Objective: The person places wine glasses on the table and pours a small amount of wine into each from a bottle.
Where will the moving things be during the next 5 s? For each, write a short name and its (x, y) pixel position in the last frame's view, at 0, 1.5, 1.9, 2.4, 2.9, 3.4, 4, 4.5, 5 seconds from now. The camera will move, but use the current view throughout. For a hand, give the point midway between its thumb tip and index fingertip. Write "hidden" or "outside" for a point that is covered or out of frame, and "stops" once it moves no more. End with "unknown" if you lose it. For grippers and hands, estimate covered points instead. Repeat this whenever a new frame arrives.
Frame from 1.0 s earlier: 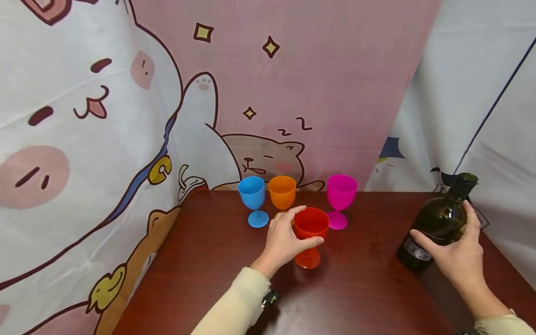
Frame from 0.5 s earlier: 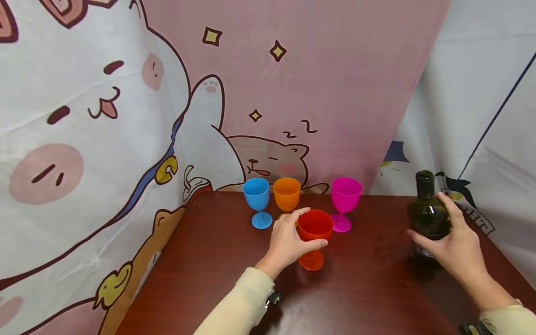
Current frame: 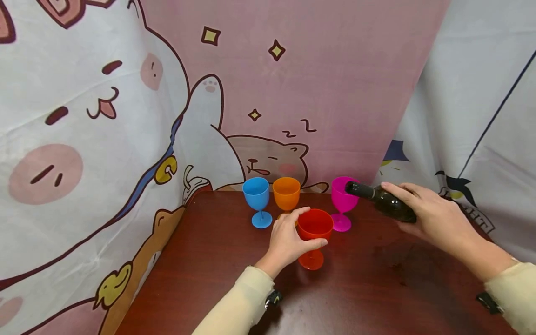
dark green wine bottle: (395, 205) (402, 197) (402, 196) (403, 195) (403, 197) (388, 222) (404, 221) (456, 221) (458, 224)
right hand: (393, 203) (380, 203) (381, 204) (383, 201) (382, 205) (367, 227) (411, 213) (468, 214) (469, 217)

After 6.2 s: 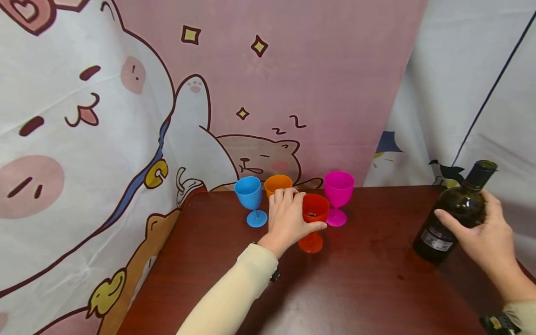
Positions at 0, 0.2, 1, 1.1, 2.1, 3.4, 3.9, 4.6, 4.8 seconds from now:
red plastic wine glass: (314, 219) (314, 211) (312, 194) (306, 195) stops
magenta plastic wine glass: (338, 196) (338, 196) (338, 196) (338, 196) (341, 212) (287, 240) stops
dark green wine bottle: (454, 213) (454, 214) (453, 215) (454, 215) (454, 216) (445, 212) (405, 181) (364, 188) (364, 187)
left hand: (321, 210) (321, 203) (320, 187) (328, 186) (349, 205) (294, 228) stops
right hand: (468, 200) (468, 200) (469, 201) (469, 201) (469, 200) (456, 201) (404, 179) (345, 196) (344, 198)

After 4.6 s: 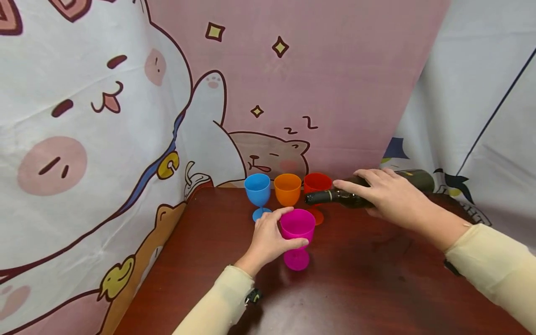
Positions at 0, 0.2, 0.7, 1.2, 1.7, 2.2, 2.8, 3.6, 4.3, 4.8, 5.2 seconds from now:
dark green wine bottle: (377, 189) (377, 187) (377, 181) (378, 178) (380, 177) (381, 178) (382, 179) (368, 199) (355, 220) (462, 222) (487, 228)
right hand: (358, 195) (356, 198) (355, 190) (355, 185) (358, 186) (359, 186) (359, 189) (348, 206) (353, 213) (474, 210) (501, 215)

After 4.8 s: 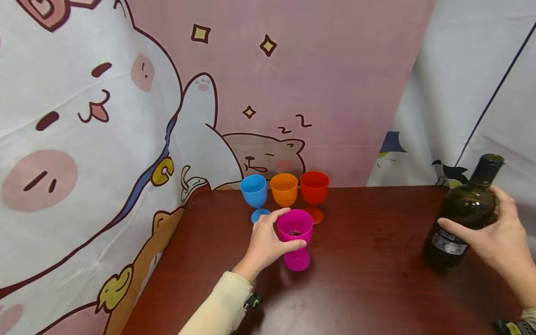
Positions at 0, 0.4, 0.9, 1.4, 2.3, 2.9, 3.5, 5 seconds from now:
magenta plastic wine glass: (296, 236) (295, 237) (295, 236) (296, 237) (295, 235) (317, 229) (349, 212) (348, 197)
dark green wine bottle: (461, 215) (487, 220) (476, 217) (462, 215) stops
left hand: (303, 225) (302, 225) (302, 225) (303, 225) (303, 223) (326, 216) (357, 200) (324, 194)
right hand: (472, 202) (501, 206) (485, 206) (474, 206) stops

